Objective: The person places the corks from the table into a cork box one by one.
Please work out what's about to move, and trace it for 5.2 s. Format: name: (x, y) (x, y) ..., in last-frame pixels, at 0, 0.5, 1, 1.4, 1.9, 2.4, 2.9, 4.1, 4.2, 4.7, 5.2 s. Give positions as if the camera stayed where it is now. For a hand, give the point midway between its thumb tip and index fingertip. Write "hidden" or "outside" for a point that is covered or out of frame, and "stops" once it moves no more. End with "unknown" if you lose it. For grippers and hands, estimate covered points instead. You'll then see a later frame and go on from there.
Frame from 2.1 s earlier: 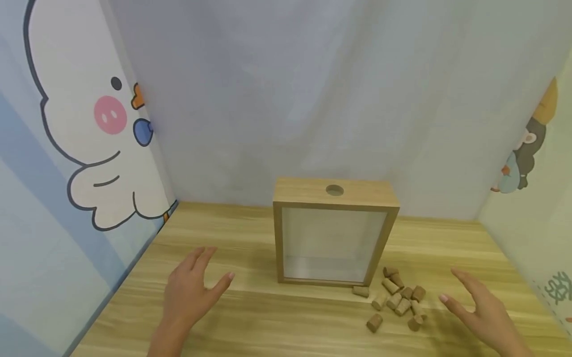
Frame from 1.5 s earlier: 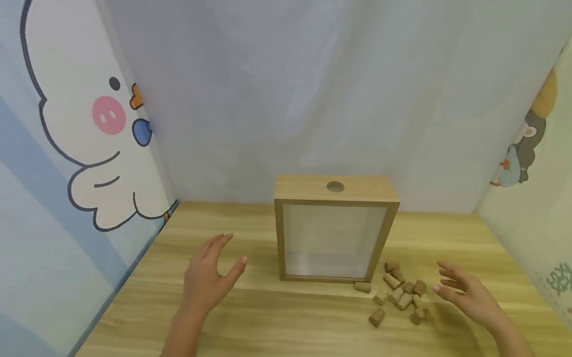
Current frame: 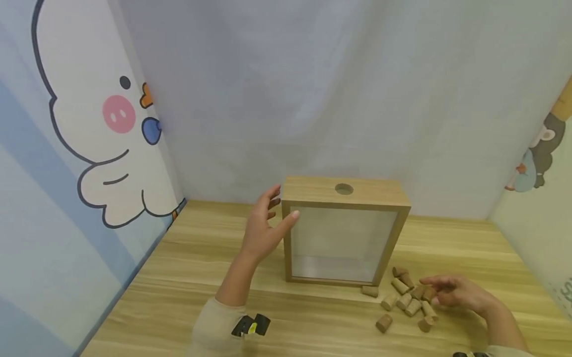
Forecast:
brown cork: (429, 294) (430, 294) (433, 299) (436, 293) (432, 276) (423, 255) (431, 228) (361, 164) (354, 164) (347, 184) (344, 185)
left hand: (285, 198) (291, 186) (289, 190) (288, 189) (293, 189) stops
right hand: (416, 283) (415, 286) (422, 290) (424, 284) (422, 262) (418, 247) (427, 220) (356, 159) (349, 161) (339, 181) (339, 180)

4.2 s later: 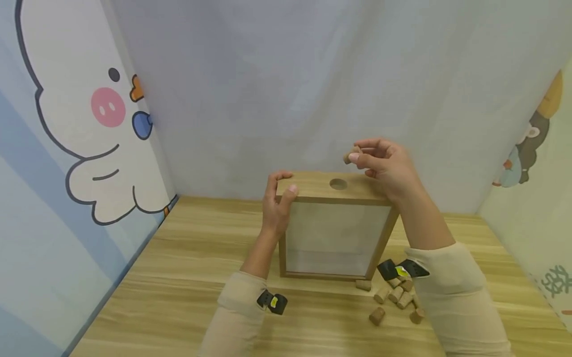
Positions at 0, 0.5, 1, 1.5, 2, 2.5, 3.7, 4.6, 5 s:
brown cork: (351, 156) (344, 175) (342, 176) (313, 250) stops
right hand: (344, 154) (335, 174) (334, 173) (352, 181) (380, 204) (402, 222) (373, 268) (360, 280) (360, 281)

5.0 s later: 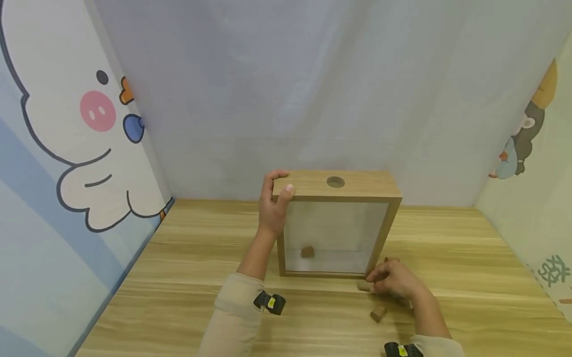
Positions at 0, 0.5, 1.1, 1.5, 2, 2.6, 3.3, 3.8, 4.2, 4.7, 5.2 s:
light tan cork: (366, 286) (372, 282) (394, 260) (402, 241) (425, 220) (420, 177) (370, 152) (343, 161) (335, 172) (320, 258) (320, 258)
right hand: (361, 280) (365, 276) (387, 253) (396, 234) (417, 209) (414, 171) (360, 151) (333, 161) (327, 170) (344, 178) (382, 200)

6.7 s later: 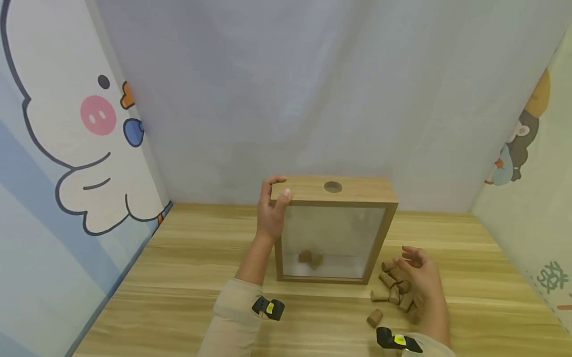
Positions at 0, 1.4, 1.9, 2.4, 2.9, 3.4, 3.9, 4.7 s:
brown cork: (388, 266) (394, 265) (407, 248) (413, 229) (411, 211) (397, 195) (379, 177) (341, 170)
right hand: (389, 247) (387, 256) (397, 240) (404, 223) (399, 210) (384, 195) (367, 178) (335, 171)

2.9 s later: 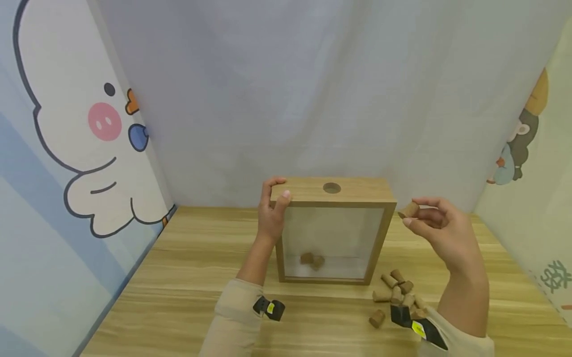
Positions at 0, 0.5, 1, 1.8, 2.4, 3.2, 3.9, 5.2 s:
brown cork: (408, 210) (394, 194) (377, 177) (340, 170) (333, 181) (342, 270) stops
right hand: (398, 210) (382, 195) (365, 178) (333, 172) (328, 180) (365, 202) (381, 244) (374, 284)

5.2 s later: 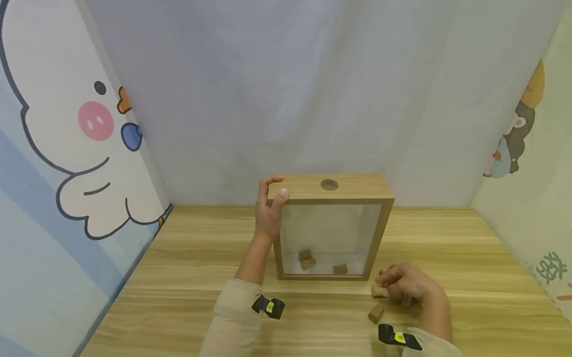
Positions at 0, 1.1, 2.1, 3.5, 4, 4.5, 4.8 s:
light tan cork: (380, 292) (381, 289) (400, 233) (348, 169) (325, 177) (314, 256) (314, 256)
right hand: (373, 283) (371, 284) (390, 228) (341, 171) (325, 175) (345, 183) (364, 204)

